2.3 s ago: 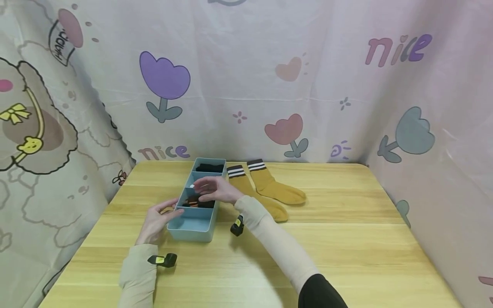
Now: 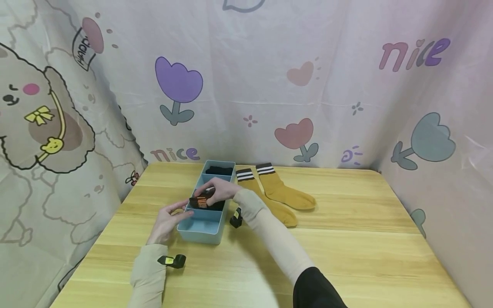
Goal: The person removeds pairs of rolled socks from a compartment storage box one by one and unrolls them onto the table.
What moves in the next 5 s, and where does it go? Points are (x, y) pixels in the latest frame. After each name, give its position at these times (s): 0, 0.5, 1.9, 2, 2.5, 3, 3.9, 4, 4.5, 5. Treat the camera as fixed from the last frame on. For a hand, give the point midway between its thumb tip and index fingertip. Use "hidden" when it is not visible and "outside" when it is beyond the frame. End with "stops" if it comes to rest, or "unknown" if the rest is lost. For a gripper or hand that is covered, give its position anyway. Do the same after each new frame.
brown sock with orange trim: (206, 203) (208, 198) (268, 242) (269, 244) (280, 243) (294, 241) (309, 239) (310, 240) (319, 237) (322, 235)
brown sock with orange trim: (206, 203) (208, 198) (268, 242) (269, 244) (280, 243) (294, 241) (309, 239) (310, 240) (319, 237) (322, 235)
left hand: (184, 208) (184, 208) (184, 208) (184, 208) (194, 197) (260, 226) (296, 239) (297, 240) (306, 239) (309, 237)
right hand: (194, 202) (199, 195) (259, 242) (261, 244) (272, 242) (287, 238) (302, 236) (305, 235) (318, 230) (325, 230)

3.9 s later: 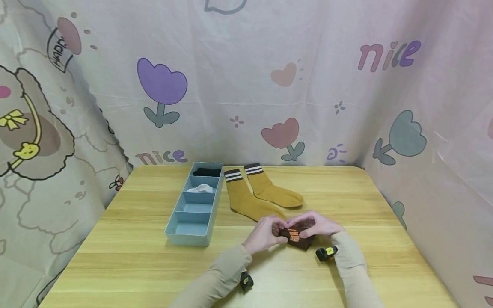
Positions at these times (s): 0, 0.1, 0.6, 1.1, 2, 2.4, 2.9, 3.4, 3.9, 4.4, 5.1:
brown sock with orange trim: (297, 236) (298, 237) (306, 234) (310, 232) (315, 226) (316, 227) (316, 229) (318, 229) stops
brown sock with orange trim: (297, 236) (298, 237) (306, 234) (310, 232) (315, 226) (316, 227) (316, 229) (318, 229) stops
left hand: (284, 237) (286, 237) (294, 236) (297, 234) (302, 237) (304, 241) (302, 243) (304, 246) (307, 247) stops
right hand: (290, 233) (293, 232) (306, 227) (313, 226) (317, 219) (318, 216) (316, 218) (319, 213) (320, 214) (318, 215) (320, 207)

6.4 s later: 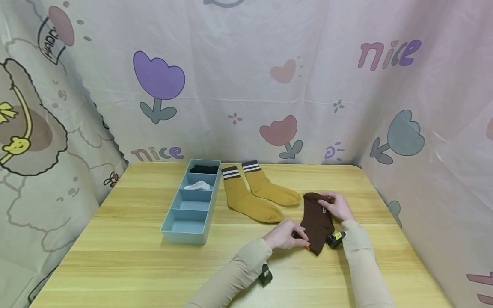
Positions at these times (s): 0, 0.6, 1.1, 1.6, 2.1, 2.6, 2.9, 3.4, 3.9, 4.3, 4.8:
right hand: (317, 200) (316, 198) (316, 197) (315, 190) (311, 192) (310, 188) (314, 185) (318, 182) stops

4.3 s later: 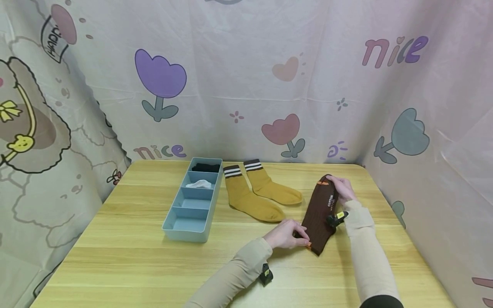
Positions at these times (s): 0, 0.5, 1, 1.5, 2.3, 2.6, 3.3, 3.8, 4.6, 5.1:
brown sock with orange trim: (320, 215) (319, 217) (320, 219) (325, 217) (337, 217) (338, 216) (340, 212) (326, 202) (309, 188) (302, 186)
brown sock with orange trim: (320, 215) (318, 217) (320, 220) (325, 218) (337, 217) (338, 216) (340, 211) (326, 202) (309, 187) (302, 186)
left hand: (306, 245) (306, 245) (308, 247) (303, 234) (304, 215) (306, 213) (322, 213) (317, 207) (293, 190) (287, 199)
right hand: (323, 178) (323, 179) (319, 191) (337, 196) (362, 212) (366, 216) (367, 228) (344, 221) (323, 206) (318, 203)

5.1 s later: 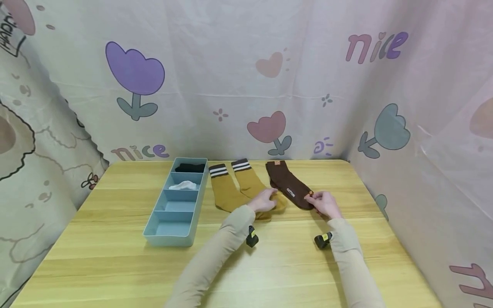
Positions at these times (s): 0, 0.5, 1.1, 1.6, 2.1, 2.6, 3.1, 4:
brown sock with orange trim: (289, 184) (287, 184) (286, 184) (286, 183) (291, 176) (305, 168) (309, 190) (315, 184)
left hand: (274, 198) (271, 198) (275, 182) (272, 179) (276, 172) (286, 164) (292, 181) (297, 175)
right hand: (306, 200) (301, 203) (298, 200) (301, 198) (309, 184) (323, 173) (328, 193) (329, 189)

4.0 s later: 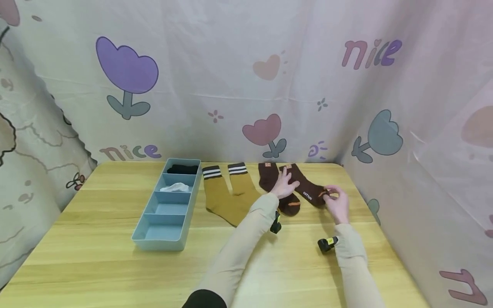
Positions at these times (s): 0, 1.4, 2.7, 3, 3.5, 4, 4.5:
left hand: (292, 178) (264, 186) (148, 193) (141, 199) (141, 203) stops
right hand: (323, 193) (314, 197) (266, 198) (254, 199) (236, 202) (206, 197) (179, 187)

